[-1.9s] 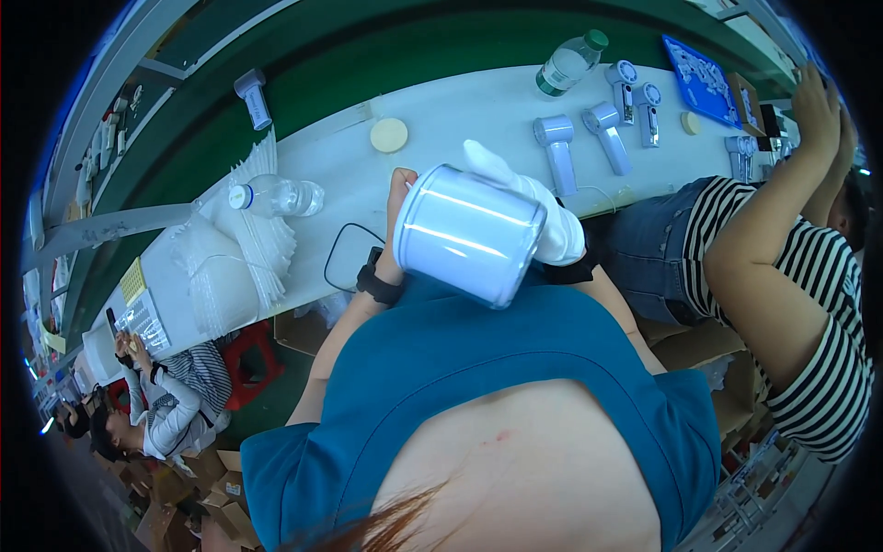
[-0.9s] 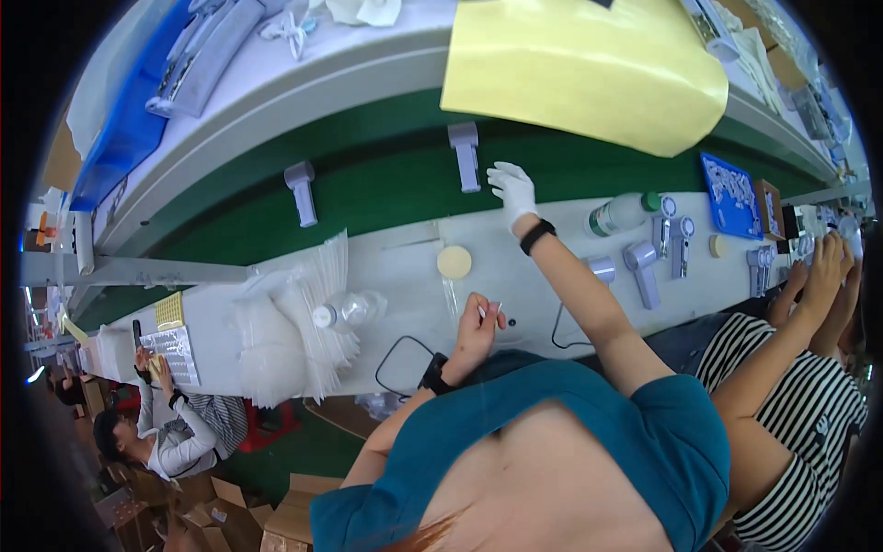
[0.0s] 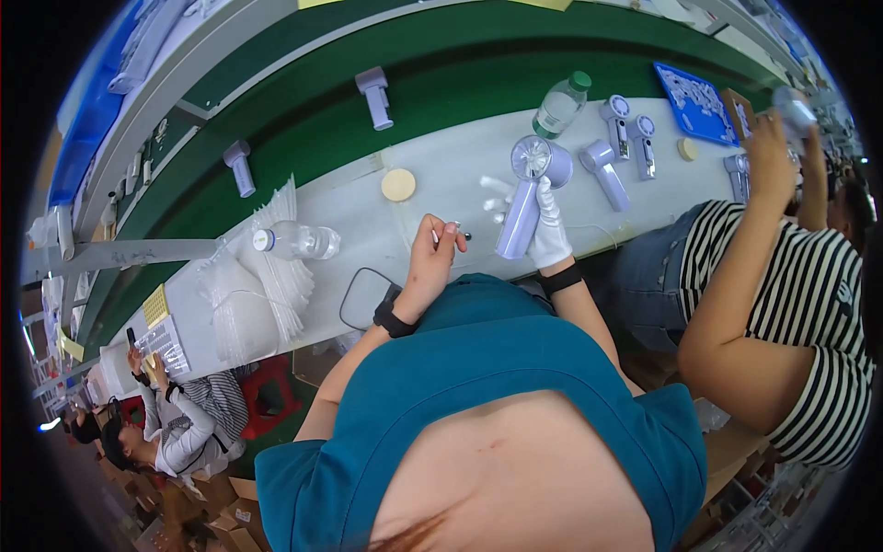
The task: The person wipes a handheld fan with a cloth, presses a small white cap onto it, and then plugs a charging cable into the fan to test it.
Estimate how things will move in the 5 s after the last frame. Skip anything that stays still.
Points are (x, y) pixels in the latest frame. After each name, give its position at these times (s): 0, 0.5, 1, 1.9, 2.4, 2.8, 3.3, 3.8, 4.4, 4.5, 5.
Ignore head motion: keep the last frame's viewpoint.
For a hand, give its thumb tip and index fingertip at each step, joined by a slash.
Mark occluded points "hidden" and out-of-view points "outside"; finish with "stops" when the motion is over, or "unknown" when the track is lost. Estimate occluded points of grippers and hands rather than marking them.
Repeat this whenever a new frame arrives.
lavender handheld fan: (528, 190) (543, 181) (536, 184) (503, 191) (518, 212) (521, 206) (533, 186) (527, 190) (503, 177) (490, 171) (502, 170)
white charging cable: (450, 230) (457, 231) (455, 233) (458, 240) (462, 253) (465, 247) (465, 247) (471, 245) (488, 234) (501, 233) (458, 200)
small white cap: hidden hidden hidden hidden hidden hidden hidden (490, 242) (531, 272) (544, 274) (566, 280)
left hand: (453, 226)/(445, 238) (460, 226)/(449, 240) (460, 228)/(448, 240) (482, 257)/(450, 248) (490, 274)/(453, 257) (488, 256)/(459, 245) (480, 238)/(467, 245) (500, 246)/(476, 247) (519, 267)/(519, 254) (532, 269)/(532, 256) (474, 208)/(485, 208)
right hand: (537, 179)/(507, 186) (594, 169)/(514, 144) (598, 162)/(509, 160) (561, 153)/(490, 147) (539, 157)/(546, 137) (572, 168)/(488, 180) (547, 145)/(522, 168) (530, 155)/(516, 174) (500, 150)/(495, 167) (494, 143)/(487, 161) (507, 141)/(497, 158)

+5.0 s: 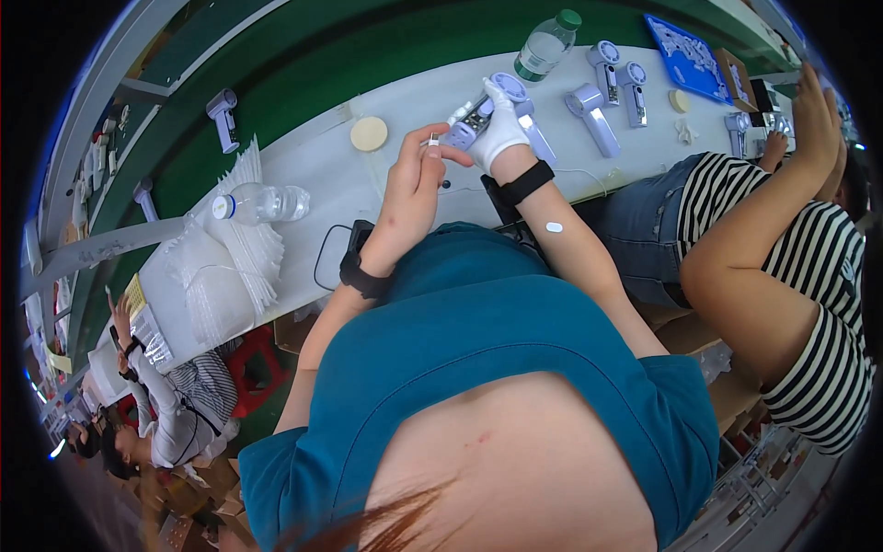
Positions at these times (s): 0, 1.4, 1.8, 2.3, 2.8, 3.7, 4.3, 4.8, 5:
lavender handheld fan: (481, 112) (505, 52) (424, 110) (421, 126) (390, 102) (343, 38) (393, 63) (378, 73) (353, 64)
white charging cable: (433, 142) (447, 192) (386, 163) (380, 169) (412, 184) (411, 171) (436, 194) (434, 198) (418, 171)
small white cap: (555, 228) (556, 211) (560, 270) hidden hidden hidden hidden (583, 256) (538, 181)
left hand: (452, 149)/(465, 150) (442, 196)/(448, 213) (393, 160)/(410, 160) (435, 167)/(403, 141) (426, 172)/(431, 188) (430, 162)/(434, 160) (458, 199)/(447, 190) (457, 198)/(455, 200) (432, 175)/(437, 183)
right hand: (487, 81)/(475, 100) (475, 51)/(467, 55) (476, 77)/(417, 119) (449, 111)/(427, 109) (431, 117)/(418, 93) (401, 131)/(400, 88) (438, 104)/(457, 47) (469, 72)/(474, 50) (430, 134)/(420, 120)

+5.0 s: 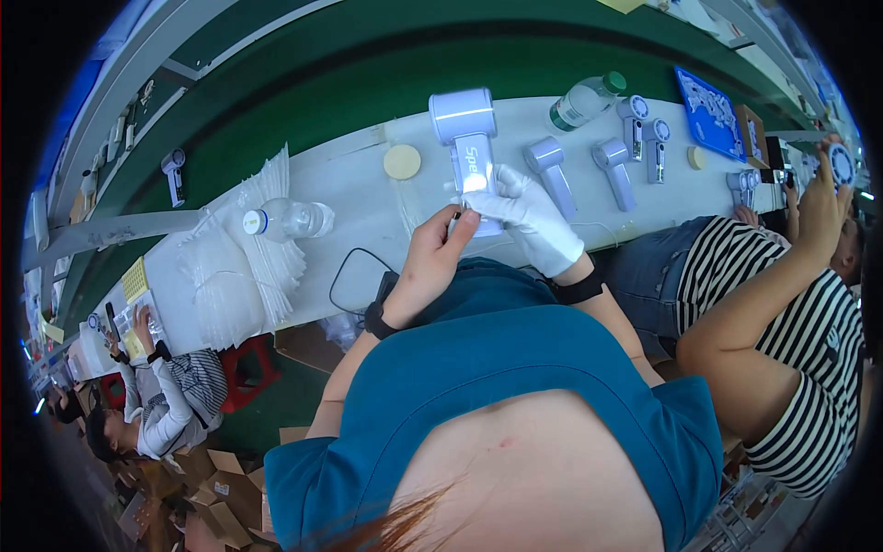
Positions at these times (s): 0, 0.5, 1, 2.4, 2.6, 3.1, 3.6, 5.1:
lavender handheld fan: (469, 152) (431, 42) (408, 54) stops
lavender handheld fan: (550, 172) (549, 163) (547, 154) (508, 205) (520, 193) (522, 175) (542, 161) (470, 119)
white charging cable: (457, 214) (449, 205) (473, 199) (460, 211) (445, 200) (512, 237) (496, 220) (494, 224)
small white cap: (567, 240) (516, 149) hidden hidden hidden (588, 308) hidden (528, 224)
left hand: (471, 221)/(472, 227) (440, 204)/(458, 215) (472, 205)/(482, 226) (461, 220)/(476, 225) (448, 214)/(466, 231) (514, 246)/(502, 264) (503, 225)/(496, 252) (478, 225)/(475, 243)
right hand: (479, 185)/(466, 165) (441, 74)/(439, 76) (527, 156)/(550, 137) (566, 169)/(481, 168) (582, 154)/(485, 167) (545, 120)/(493, 147) (508, 160)/(514, 147) (436, 110)/(438, 106)

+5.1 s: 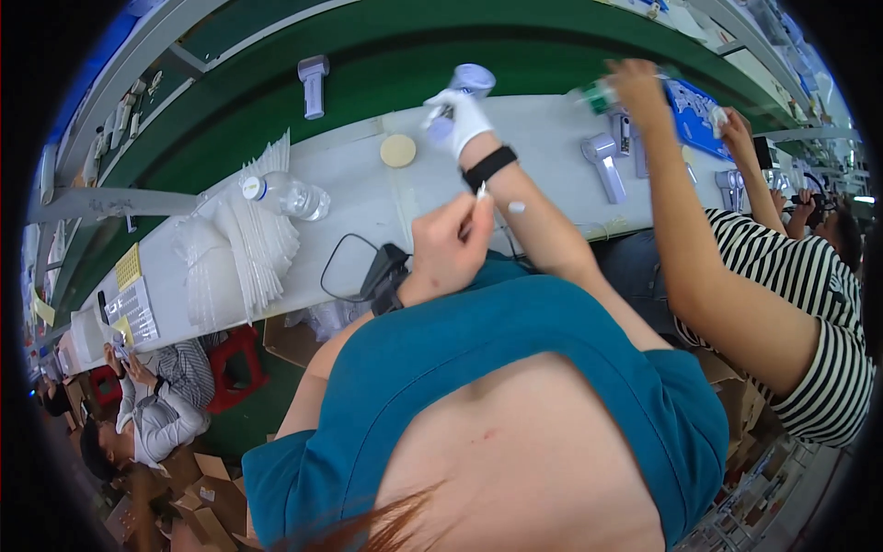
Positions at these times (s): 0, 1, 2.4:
lavender handheld fan: (459, 101) (479, 122) (436, 76)
white charging cable: (481, 192) (437, 167) (421, 147)
small white cap: (516, 207) hidden (520, 160)
left hand: (466, 192)/(463, 212) (437, 169)/(454, 188) (419, 151)/(438, 166)
right hand: (430, 100)/(431, 97) (507, 118)/(470, 117) (431, 84)/(430, 80)

